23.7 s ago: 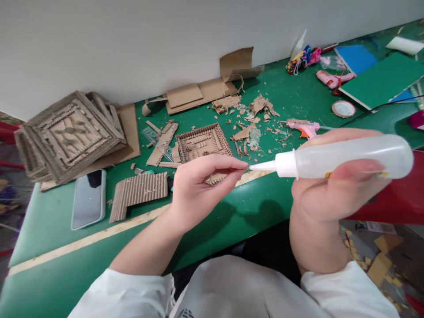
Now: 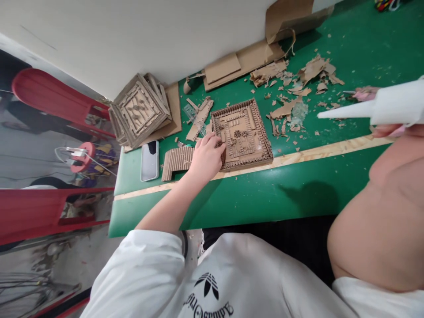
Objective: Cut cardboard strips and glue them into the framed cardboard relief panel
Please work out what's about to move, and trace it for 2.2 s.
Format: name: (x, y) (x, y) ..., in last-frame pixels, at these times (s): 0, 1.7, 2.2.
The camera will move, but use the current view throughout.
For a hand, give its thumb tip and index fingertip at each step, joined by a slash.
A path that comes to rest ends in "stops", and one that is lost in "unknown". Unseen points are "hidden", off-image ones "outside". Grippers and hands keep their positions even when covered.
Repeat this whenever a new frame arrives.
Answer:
left hand: (218, 154)/(225, 146) (217, 152)/(225, 148) (209, 141)/(210, 140)

